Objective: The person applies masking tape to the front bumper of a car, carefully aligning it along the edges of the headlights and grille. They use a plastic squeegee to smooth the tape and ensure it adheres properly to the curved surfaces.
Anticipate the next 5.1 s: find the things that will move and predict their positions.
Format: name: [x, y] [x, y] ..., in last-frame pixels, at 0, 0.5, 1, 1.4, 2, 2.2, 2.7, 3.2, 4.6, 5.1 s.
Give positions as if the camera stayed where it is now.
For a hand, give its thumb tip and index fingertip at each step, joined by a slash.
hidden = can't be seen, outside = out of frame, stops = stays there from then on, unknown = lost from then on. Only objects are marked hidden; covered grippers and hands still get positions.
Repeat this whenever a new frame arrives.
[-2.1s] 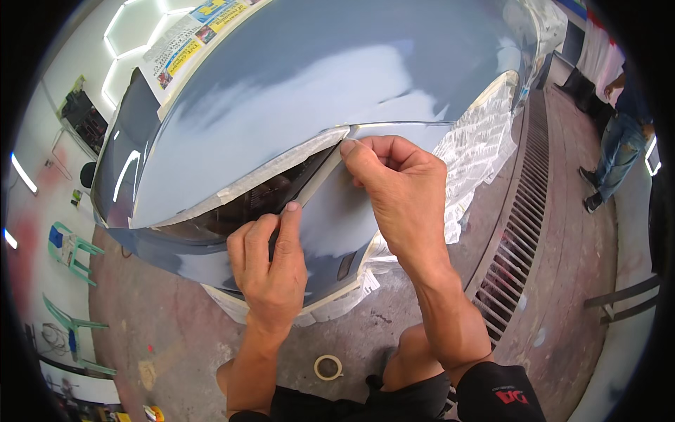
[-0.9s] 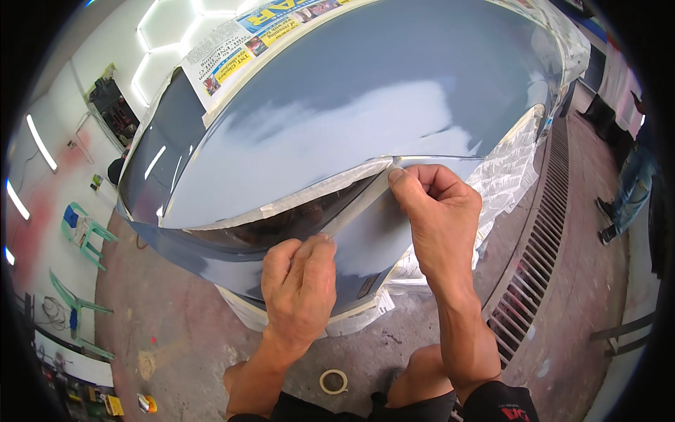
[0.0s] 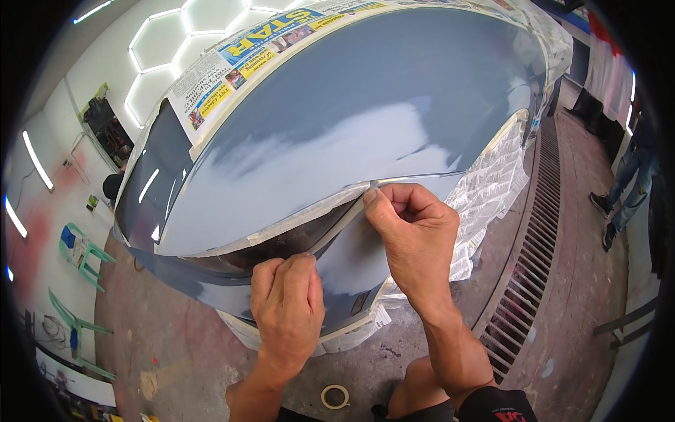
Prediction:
strip of masking tape: [340, 226] [341, 222] [338, 225] [338, 222] [340, 222] [336, 224] [337, 220] [336, 220] [327, 214] [343, 199]
left hand: [310, 267]/[309, 257] [307, 259]/[304, 254] [304, 261]/[302, 257] [302, 258]/[301, 253] [306, 258]/[309, 255] [308, 257]/[308, 254] [306, 256]/[307, 252] [304, 256]/[307, 250] [298, 253]/[296, 254] [327, 220]/[325, 236]
right hand: [370, 193]/[370, 200] [364, 208]/[362, 194] [368, 199]/[368, 217] [377, 199]/[373, 220] [374, 188]/[370, 210] [365, 190]/[364, 203] [353, 201]/[367, 186] [369, 202]/[366, 185] [379, 193]/[384, 189] [412, 209]/[414, 209]

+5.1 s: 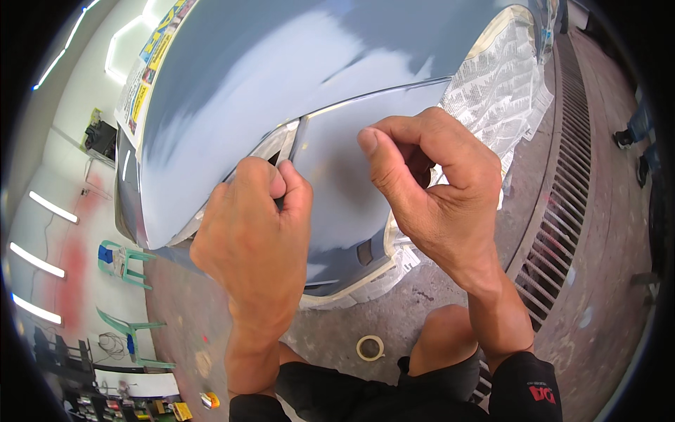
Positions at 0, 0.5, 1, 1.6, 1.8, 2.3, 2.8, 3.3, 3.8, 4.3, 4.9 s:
masking tape roll: [370, 348] [370, 348] [367, 347] [375, 337] [356, 327] [315, 345] stops
strip of masking tape: [287, 148] [280, 168] [268, 197] stops
left hand: [282, 175]/[272, 196] [271, 144]/[240, 199] [373, 346]/[362, 341] [391, 339]/[385, 333] [376, 323]/[370, 319] [298, 308]/[287, 312] [185, 262]/[173, 253] [186, 247]/[181, 240] [182, 243]/[182, 240] [179, 246]/[176, 240] [182, 260]/[177, 256]
right hand: [368, 140]/[373, 140] [362, 151]/[372, 148] [377, 203]/[377, 194] [349, 284]/[349, 279] [308, 335]/[307, 325] [261, 372]/[255, 355] [258, 366]/[264, 351] [298, 362]/[309, 346] [309, 345]/[318, 329] [218, 207]/[245, 205] [290, 159]/[316, 151]

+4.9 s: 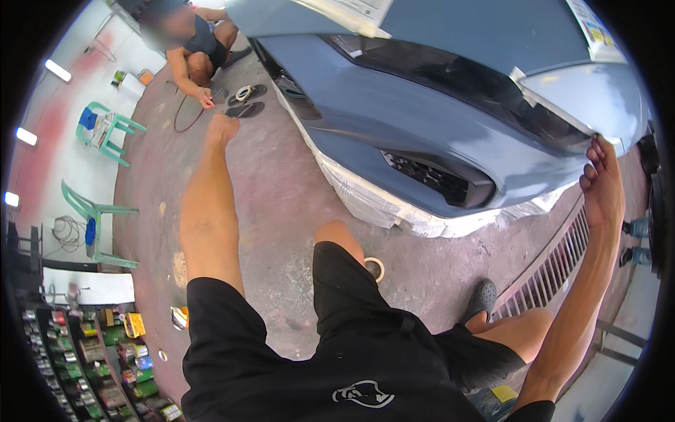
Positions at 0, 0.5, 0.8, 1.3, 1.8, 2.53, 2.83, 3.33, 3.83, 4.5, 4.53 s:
black-handled putty knife: hidden [206, 108] [214, 120] [230, 143] [425, 280] [615, 175] [620, 165] [615, 156] [600, 148] [600, 165] [603, 165]
left hand: [233, 120]/[221, 115] [217, 123]/[194, 135] [213, 122]/[215, 122] [243, 156]/[246, 155] [401, 269]/[414, 248] [589, 191]/[611, 172] [605, 175]/[620, 161] [602, 170]/[614, 151] [583, 169]/[598, 144] [581, 191]/[601, 166] [585, 186]/[604, 164]
right hand: [602, 139]/[591, 135] [602, 143]/[594, 143] [592, 134]/[583, 136] [579, 136]/[570, 149] [420, 304]/[430, 280] [610, 203]/[579, 168] [600, 213]/[567, 190] [597, 215]/[563, 195] [594, 213]/[561, 198] [588, 222]/[563, 206] [588, 222]/[564, 207]

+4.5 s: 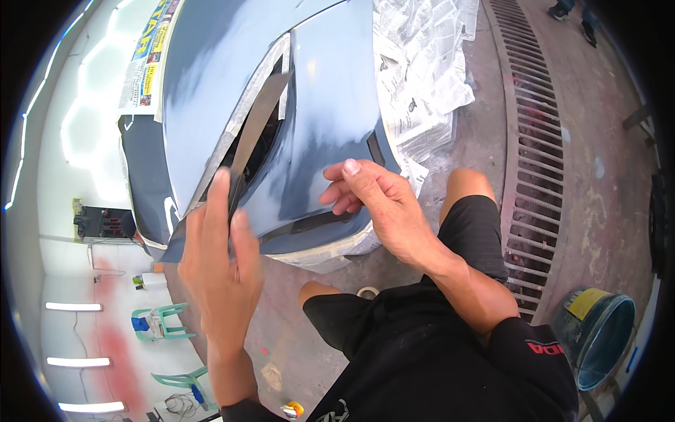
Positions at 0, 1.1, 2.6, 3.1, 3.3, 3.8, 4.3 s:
black-handled putty knife: [247, 146] [226, 137] [301, 199] [295, 99] [292, 96] [285, 121] [279, 153]
left hand: [232, 217]/[221, 173] [209, 192]/[204, 153] [307, 245]/[281, 212] [346, 134]/[313, 101] [340, 130]/[309, 99] [329, 159]/[298, 126] [314, 199]/[289, 169]
right hand: [348, 162]/[324, 180] [355, 157]/[329, 175] [326, 191]/[321, 160] [323, 74]/[308, 72] [320, 71]/[302, 90] [305, 113]/[297, 118] [296, 152]/[296, 176]

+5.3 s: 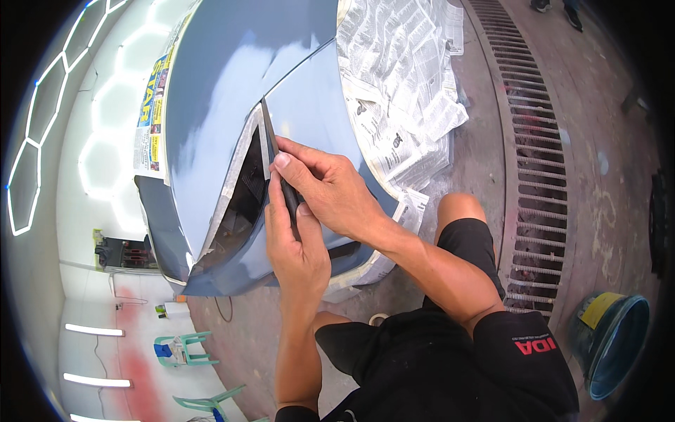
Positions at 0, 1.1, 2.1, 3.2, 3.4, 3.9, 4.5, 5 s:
masking tape roll: [380, 321] [380, 321] [386, 260] [374, 266] [367, 272] [359, 284] [381, 284] [378, 283]
black-handled putty knife: [277, 160] [433, 280] stops
left hand: [297, 210]/[273, 176] [428, 304]/[418, 289] [418, 272]/[419, 263] [417, 262]/[398, 238] [413, 265]/[394, 241] [411, 270]/[389, 246] [420, 272]/[407, 246] [419, 271]/[405, 246]
right hand: [281, 162]/[278, 152] [398, 149]/[396, 140] [423, 248]/[415, 229] [413, 262]/[408, 251] [408, 264]/[401, 253] [404, 270]/[397, 259] [423, 267]/[418, 259] [415, 269]/[413, 261]

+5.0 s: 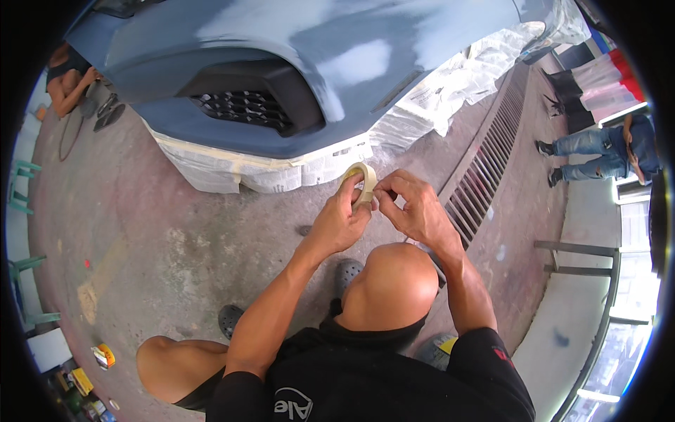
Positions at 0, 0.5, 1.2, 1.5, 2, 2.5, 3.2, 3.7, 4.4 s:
masking tape roll: [359, 184] [341, 196] [287, 273] stops
strip of masking tape: hidden [384, 185] [419, 146] [396, 121] [402, 73] [414, 21] outside outside outside
left hand: [368, 208]/[364, 174] [364, 194]/[359, 186] [309, 278]/[306, 264] [347, 151]/[343, 137] [373, 84]/[367, 75] [371, 27]/[370, 14] [334, 8]/outside [349, 3]/outside outside
right hand: [379, 201]/[383, 192] [407, 174]/[409, 173] [418, 151]/[427, 145] [413, 122]/[431, 90] [437, 79]/[436, 65] [445, 33]/[448, 14] [438, 28]/[436, 7] [446, 19]/[439, 1] [437, 10]/outside

